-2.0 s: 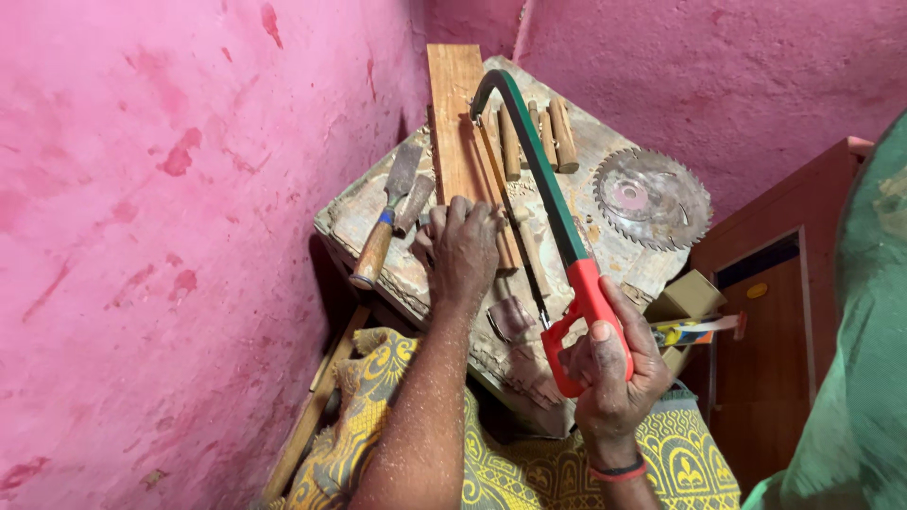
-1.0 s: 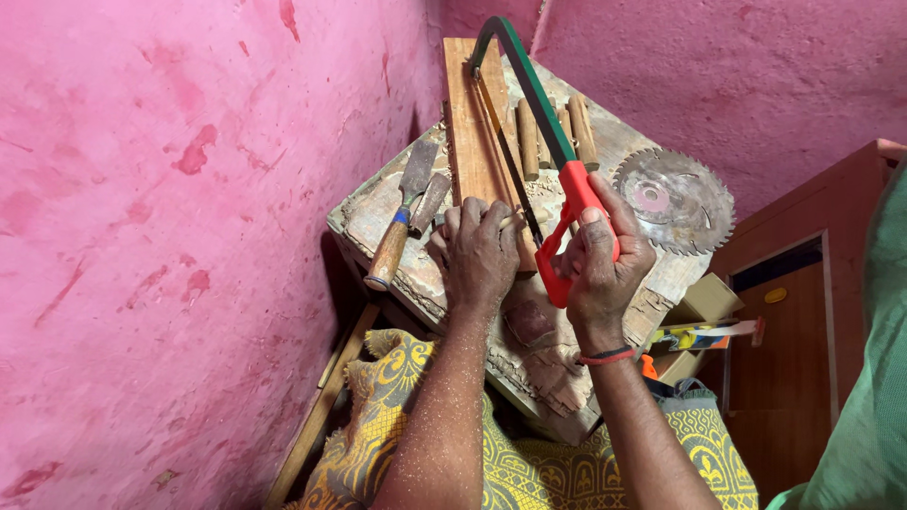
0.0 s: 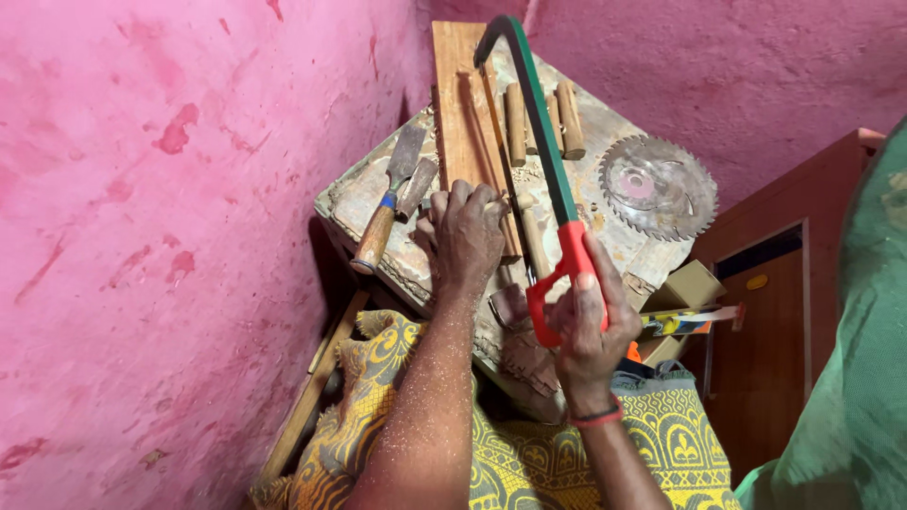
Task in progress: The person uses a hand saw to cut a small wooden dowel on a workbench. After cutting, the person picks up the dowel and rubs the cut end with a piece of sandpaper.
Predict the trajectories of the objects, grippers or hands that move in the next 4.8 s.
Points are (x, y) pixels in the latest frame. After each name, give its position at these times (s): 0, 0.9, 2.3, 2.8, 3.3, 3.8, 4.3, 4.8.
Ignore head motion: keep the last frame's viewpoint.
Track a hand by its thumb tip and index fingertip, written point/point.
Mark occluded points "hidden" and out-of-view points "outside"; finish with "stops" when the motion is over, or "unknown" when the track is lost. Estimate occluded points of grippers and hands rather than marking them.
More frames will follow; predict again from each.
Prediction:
green hacksaw with red handle: (553, 167) (587, 145) (547, 120) (561, 173) (559, 158) (564, 173) (580, 206) (586, 199)
left hand: (492, 213)/(493, 193) (514, 210)/(501, 203) (506, 213)/(498, 198) (501, 218)/(495, 199) (500, 211)/(494, 195) (499, 216)/(497, 197) (502, 208)/(497, 195) (511, 205)/(501, 198)
right hand: (587, 272)/(594, 230) (626, 262)/(631, 219) (581, 208)/(586, 172) (596, 278)/(601, 238) (597, 253)/(600, 214) (600, 270)/(604, 232) (623, 332)/(629, 288) (635, 321)/(639, 276)

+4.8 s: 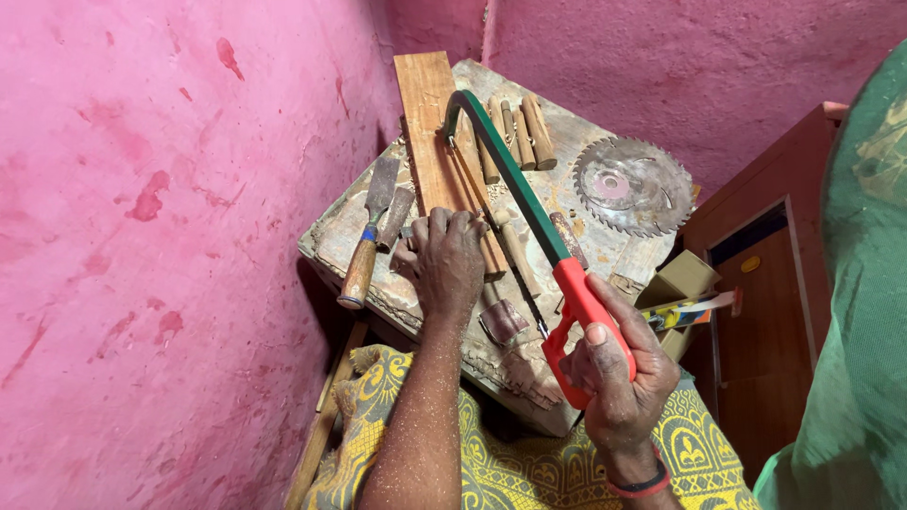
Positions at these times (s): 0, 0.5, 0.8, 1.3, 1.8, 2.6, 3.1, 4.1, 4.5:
green hacksaw with red handle: (536, 215) (535, 229) (540, 222) (540, 240) (537, 235) (573, 217) (520, 143) (488, 136) (490, 150)
right hand: (596, 329)/(597, 283) (588, 340)/(595, 294) (594, 332)/(597, 288) (591, 361)/(596, 316) (590, 355)/(595, 309) (642, 376)/(643, 314) (573, 259)/(570, 211) (536, 221)/(535, 185) (526, 236)/(532, 203)

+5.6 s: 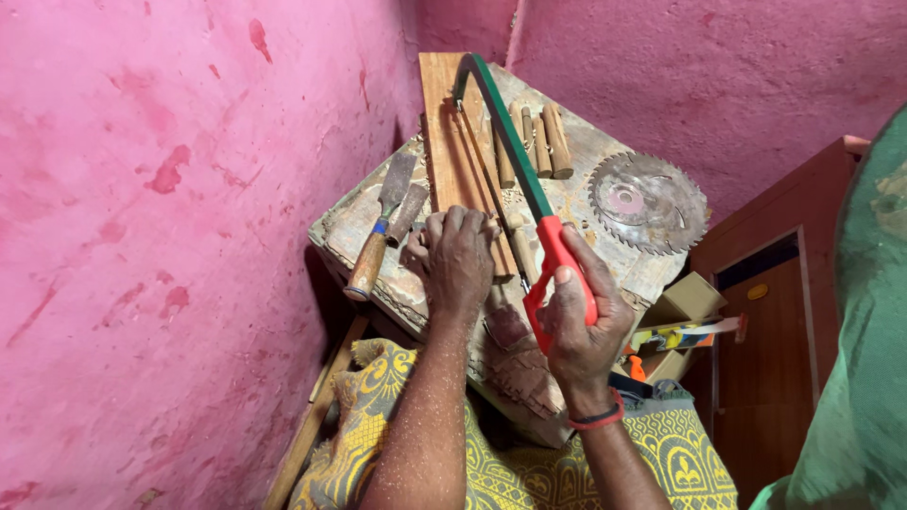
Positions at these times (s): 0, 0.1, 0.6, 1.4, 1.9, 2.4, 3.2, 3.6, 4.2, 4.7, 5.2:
green hacksaw with red handle: (527, 178) (532, 183) (544, 209) (571, 269) (580, 257) (579, 264) (565, 279) (631, 238) (541, 132) (531, 136) (523, 128)
left hand: (484, 235)/(482, 220) (485, 232)/(482, 216) (485, 229)/(484, 217) (492, 237)/(491, 222) (500, 236)/(493, 225) (504, 236)/(491, 225) stops
right hand: (566, 271)/(573, 233) (563, 274)/(569, 237) (579, 313)/(587, 272) (624, 410)/(642, 365) (640, 390)/(653, 343) (640, 400)/(650, 356) (629, 424)/(642, 376) (693, 410)/(693, 345) (579, 237)/(580, 196) (568, 230)/(571, 193) (560, 218)/(562, 180)

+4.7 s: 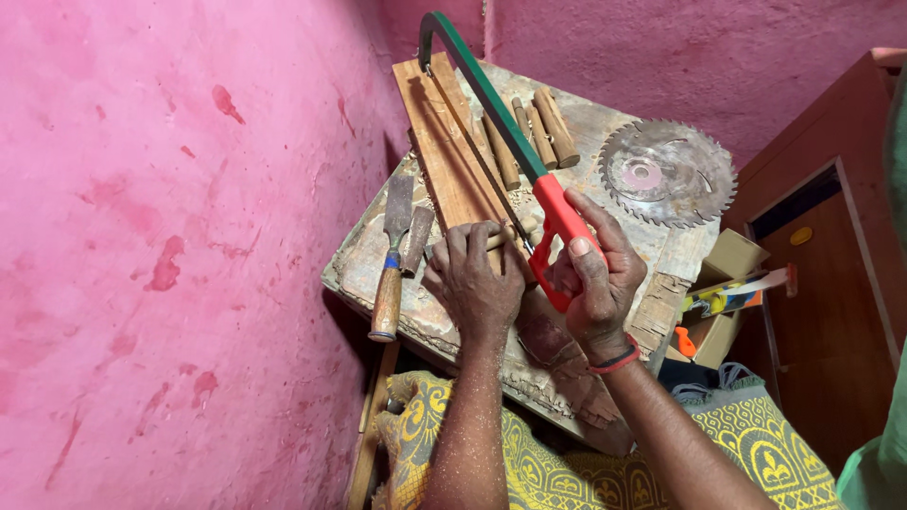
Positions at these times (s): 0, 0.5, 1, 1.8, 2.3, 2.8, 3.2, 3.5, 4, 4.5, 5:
green hacksaw with red handle: (519, 146) (508, 140) (507, 142) (516, 158) (538, 205) (525, 194) (540, 224) (552, 227) (566, 237) (596, 268) (609, 307)
small wooden dowel: (502, 238) (496, 239) (497, 237) (501, 232) (502, 233) (498, 235) (495, 237) (495, 232) (499, 231) (487, 228) (488, 229)
left hand: (512, 244)/(496, 231) (514, 244)/(494, 229) (505, 243)/(490, 233) (497, 243)/(487, 231) (498, 252)/(488, 235) (495, 250)/(484, 231) (491, 244)/(485, 231) (491, 253)/(485, 229) (489, 241)/(487, 230) (493, 236)/(486, 216) (486, 230)/(485, 231)
right hand: (579, 240)/(575, 196) (568, 230)/(562, 185) (571, 235)/(564, 189) (574, 257)/(572, 215) (599, 311)/(597, 265) (591, 290)/(588, 242) (613, 328)/(606, 283) (628, 333)/(623, 286) (627, 335)/(618, 290) (654, 376)/(645, 328) (665, 419)/(657, 372)

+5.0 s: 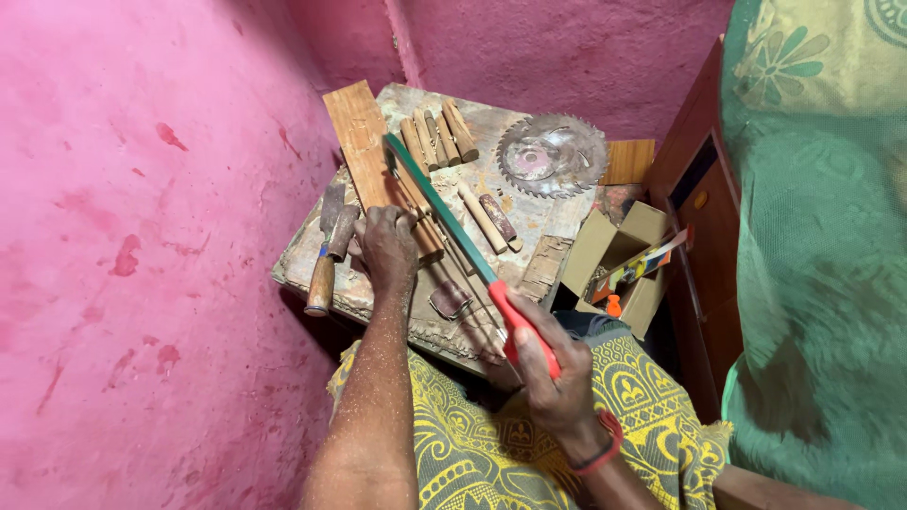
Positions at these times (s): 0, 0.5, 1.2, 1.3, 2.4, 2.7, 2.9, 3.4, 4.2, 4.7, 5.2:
green hacksaw with red handle: (469, 251) (433, 135) (396, 126) (394, 125) (406, 152) (398, 156) (401, 159) (397, 160) (397, 164) (430, 197) (430, 197)
right hand: (522, 332)/(516, 298) (489, 206)/(483, 170) (447, 186)/(440, 149) (446, 186)/(440, 148) (460, 219)/(458, 187) (452, 219)/(448, 187) (453, 224)/(451, 193) (449, 231)/(448, 198) (447, 220)/(447, 192) (482, 267)/(481, 234) (483, 263)/(481, 230)

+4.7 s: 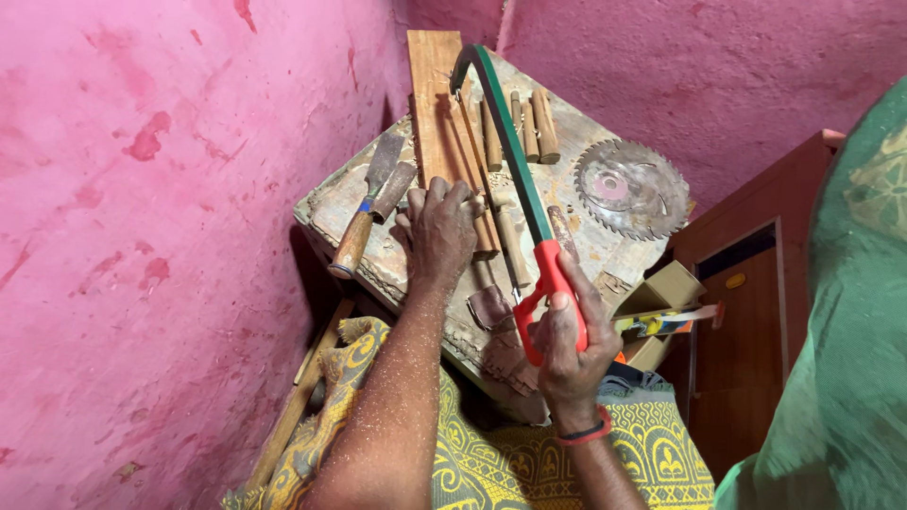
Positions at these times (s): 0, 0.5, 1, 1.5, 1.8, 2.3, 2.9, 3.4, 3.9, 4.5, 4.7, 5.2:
green hacksaw with red handle: (529, 195) (530, 195) (544, 215) (547, 229) (548, 218) (542, 252) (544, 272) (553, 270) (575, 267) (531, 306) (515, 313) (614, 172)
small wooden dowel: (475, 205) (474, 207) (476, 205) (476, 193) (470, 200) (463, 198) (464, 203) (465, 204) (467, 204) (477, 210) (472, 196) (401, 124)
left hand: (463, 218)/(464, 190) (469, 209)/(465, 194) (466, 221)/(466, 201) (463, 198)/(467, 181) (469, 210)/(469, 193) (464, 204)/(463, 194) (462, 204)/(460, 190) (468, 211)/(459, 189) (463, 213)/(458, 188) (476, 218)/(473, 205) (487, 210)/(467, 191) (418, 108)/(401, 116)
right hand: (560, 294)/(568, 257) (563, 291)/(571, 253) (579, 317)/(587, 277) (577, 332)/(587, 291) (577, 322)/(582, 283) (565, 354)/(571, 313) (570, 384)/(579, 340) (585, 394)/(606, 351) (629, 396)/(642, 351) (542, 438)/(567, 399) (539, 451)/(566, 408) (719, 291)/(718, 230)

